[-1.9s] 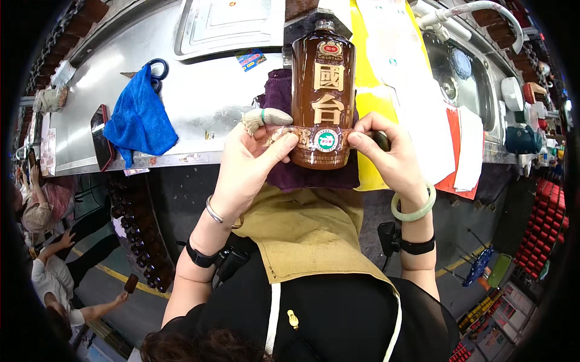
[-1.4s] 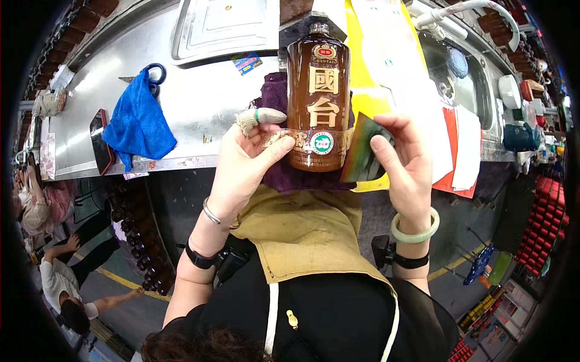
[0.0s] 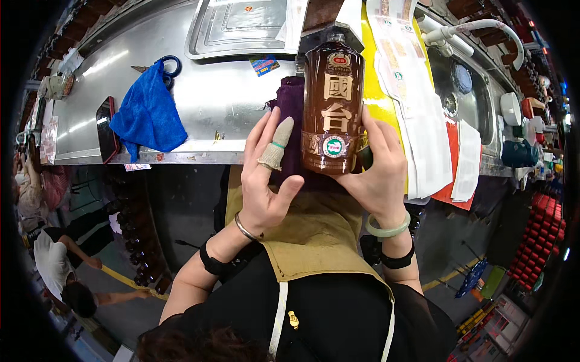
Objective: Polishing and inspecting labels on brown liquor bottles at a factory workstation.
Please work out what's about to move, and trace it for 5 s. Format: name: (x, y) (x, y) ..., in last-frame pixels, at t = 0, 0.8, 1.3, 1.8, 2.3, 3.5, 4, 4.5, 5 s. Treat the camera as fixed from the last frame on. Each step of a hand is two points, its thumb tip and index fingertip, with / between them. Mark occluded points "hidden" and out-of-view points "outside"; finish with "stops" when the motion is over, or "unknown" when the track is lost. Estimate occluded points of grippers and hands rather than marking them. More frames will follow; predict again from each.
dark green scraper card: (366, 156) (385, 146) (369, 149) (373, 151) (370, 155) (372, 153) (377, 155) (361, 167) (360, 166)
left hand: (311, 177)/(288, 121) (312, 159)/(305, 113) (320, 171)/(305, 130) (319, 169)/(310, 133) (316, 167)/(315, 137) (308, 158)/(297, 106) (317, 159)/(299, 97) (347, 161)/(304, 95) (341, 148)/(305, 95)
right hand: (326, 160)/(365, 107) (353, 147)/(359, 117) (330, 145)/(356, 112) (341, 146)/(352, 115) (336, 150)/(349, 116) (371, 146)/(374, 134) (385, 146)/(386, 134) (369, 152)/(368, 140) (366, 152)/(366, 140)

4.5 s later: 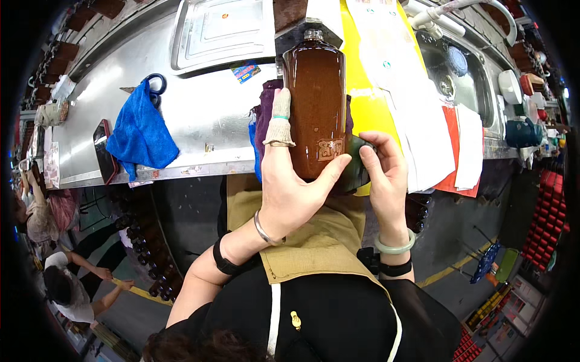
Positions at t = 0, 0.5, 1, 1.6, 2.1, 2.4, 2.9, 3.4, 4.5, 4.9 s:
dark green scraper card: (355, 165) (354, 164) (354, 165) (355, 164) (338, 167) (392, 131) (356, 102) (301, 194) (383, 147) (379, 147)
left hand: (339, 161)/(287, 97) (331, 148)/(287, 97) (331, 144)/(289, 99) (320, 143)/(288, 98) (287, 156)/(286, 114) (325, 182)/(327, 134) (300, 160)/(287, 117) (307, 163)/(283, 110) (294, 167)/(277, 132) (300, 164)/(281, 116)
right hand: (362, 148)/(361, 136) (359, 149)/(359, 136) (360, 150)/(359, 135) (357, 150)/(357, 135) (335, 153)/(341, 141) (386, 127)/(393, 102) (356, 124)/(349, 112) (320, 196)/(310, 192) (392, 147)/(398, 131) (393, 142)/(391, 121)

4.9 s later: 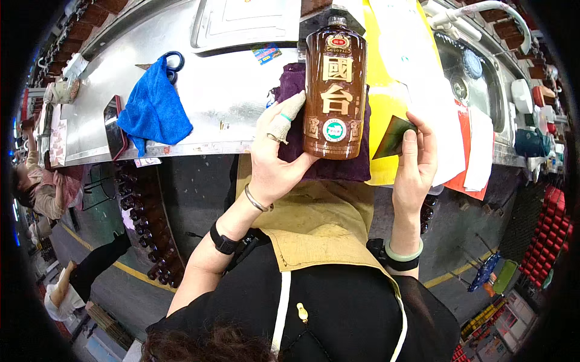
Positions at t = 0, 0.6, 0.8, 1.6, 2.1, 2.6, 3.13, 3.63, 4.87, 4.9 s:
dark green scraper card: (394, 138) (356, 177) (383, 171) (379, 157) (383, 157) (382, 148) (368, 155) (351, 163) (365, 105) (354, 122)
left hand: (315, 148)/(301, 98) (318, 150)/(300, 98) (337, 156)/(301, 89) (346, 168)/(317, 92) (344, 145)/(308, 85) (346, 151)/(304, 83) (331, 166)/(319, 118) (316, 140)/(295, 91) (320, 142)/(304, 91) (319, 141)/(304, 90)
right hand: (409, 133)/(408, 113) (367, 180)/(361, 179) (387, 168)/(392, 166) (385, 150)/(386, 131) (388, 148)/(387, 129) (387, 144)/(392, 124) (379, 166)/(373, 158) (358, 188)/(349, 175) (368, 140)/(355, 127) (360, 157)/(344, 147)

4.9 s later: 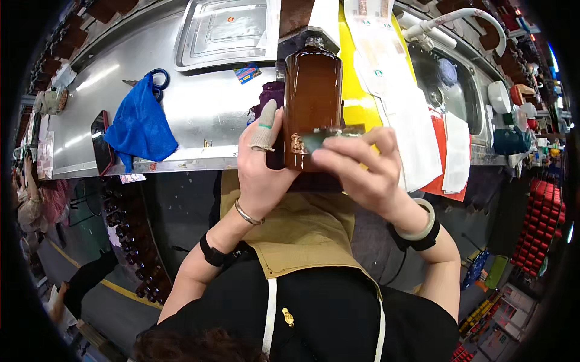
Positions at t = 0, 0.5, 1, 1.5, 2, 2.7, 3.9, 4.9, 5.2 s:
dark green scraper card: (328, 138) (336, 95) (304, 104) (318, 82) (332, 61) (381, 99) (371, 122) (356, 149) (361, 144)
left hand: (297, 156)/(281, 109) (309, 160)/(277, 109) (299, 162)/(271, 109) (291, 167)/(276, 111) (289, 162)/(277, 112) (321, 172)/(306, 93) (312, 195)/(328, 137) (288, 164)/(288, 120) (303, 160)/(317, 136)
right hand: (335, 169)/(319, 161) (342, 116)/(338, 99) (326, 128)/(311, 126) (306, 148)/(293, 143) (335, 79)/(332, 58) (384, 90)/(393, 74) (376, 114)/(382, 99) (359, 143)/(366, 133) (367, 136)/(373, 126)

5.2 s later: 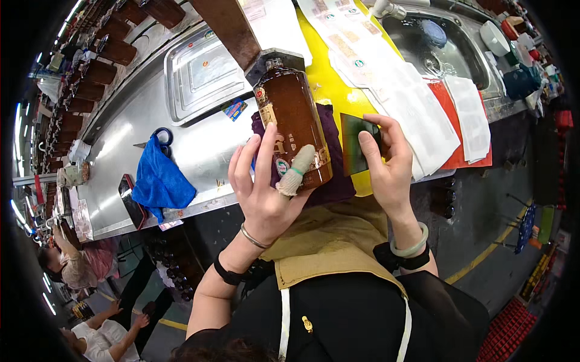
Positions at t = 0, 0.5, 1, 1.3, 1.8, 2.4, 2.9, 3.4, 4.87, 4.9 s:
dark green scraper card: (359, 143) (368, 138) (361, 131) (353, 149) (352, 156) (353, 159) (353, 170) (347, 172) (350, 165) (351, 165)
left hand: (307, 176)/(309, 151) (294, 180)/(294, 156) (326, 199)/(322, 164) (286, 166)/(256, 124) (295, 163)/(262, 122) (298, 167)/(261, 122) unknown
right hand: (361, 134)/(366, 121) (373, 129)/(375, 116) (364, 125)/(366, 110) (315, 157)/(331, 138) (325, 164)/(335, 150) (342, 157)/(350, 139) (342, 166)/(352, 151) (336, 163)/(345, 152) (328, 160)/(348, 146) (330, 158)/(351, 145)

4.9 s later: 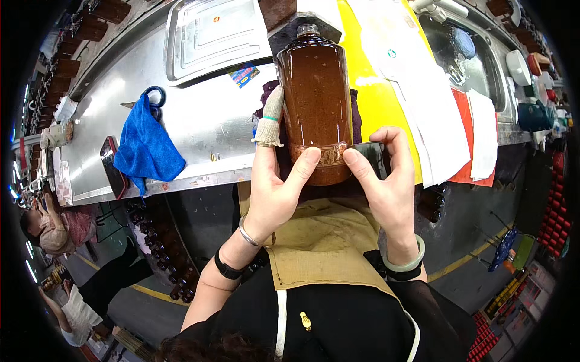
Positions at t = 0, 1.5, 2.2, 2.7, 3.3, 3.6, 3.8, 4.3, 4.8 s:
dark green scraper card: (370, 162) (351, 159) (379, 135) (359, 141) (362, 152) (363, 152) (328, 199) (321, 197) (337, 150)
left hand: (317, 150)/(281, 95) (304, 164)/(289, 117) (332, 152)/(282, 93) (312, 162)/(284, 112) (314, 161)/(289, 110) (312, 163)/(286, 113) (312, 164)/(287, 116) (318, 164)/(290, 116) (307, 166)/(281, 116)
right hand: (349, 150)/(372, 140) (361, 140)/(369, 130) (383, 138)/(392, 117) (363, 179)/(347, 165) (372, 177)/(358, 170) (367, 181)/(351, 174) (352, 205)/(332, 194) (334, 203)/(319, 195) (359, 163)/(345, 156)

